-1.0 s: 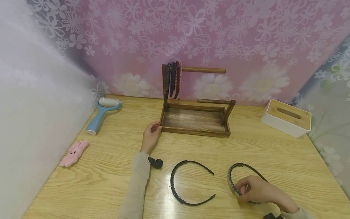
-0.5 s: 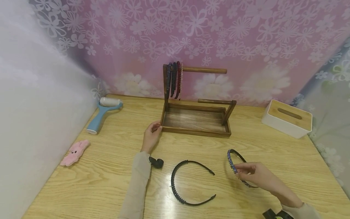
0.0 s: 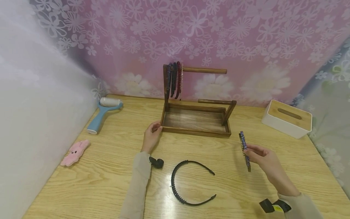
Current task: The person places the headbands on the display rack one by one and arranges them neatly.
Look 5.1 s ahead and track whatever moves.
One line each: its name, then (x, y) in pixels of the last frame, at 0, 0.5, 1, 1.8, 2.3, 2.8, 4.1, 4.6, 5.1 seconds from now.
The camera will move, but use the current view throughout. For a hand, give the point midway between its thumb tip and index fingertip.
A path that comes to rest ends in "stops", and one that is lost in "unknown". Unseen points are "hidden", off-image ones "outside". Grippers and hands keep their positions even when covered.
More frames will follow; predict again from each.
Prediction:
blue beaded headband: (244, 144) (250, 126) (247, 97) (226, 71) (198, 74) (185, 76) stops
right hand: (247, 148) (253, 127) (250, 99) (228, 75) (201, 75) (189, 78) (178, 161) (180, 188) (184, 197)

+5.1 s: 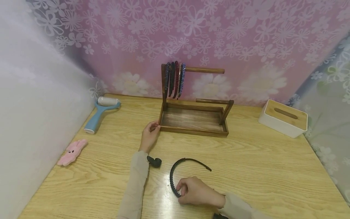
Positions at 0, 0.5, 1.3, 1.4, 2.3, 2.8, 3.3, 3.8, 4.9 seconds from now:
black toothed headband: (172, 179) (178, 166) (217, 140) (221, 140) (247, 99) (242, 74) (216, 69) (192, 75) (188, 77)
right hand: (182, 196) (188, 181) (220, 147) (225, 144) (249, 103) (243, 81) (218, 75) (196, 79) (198, 96)

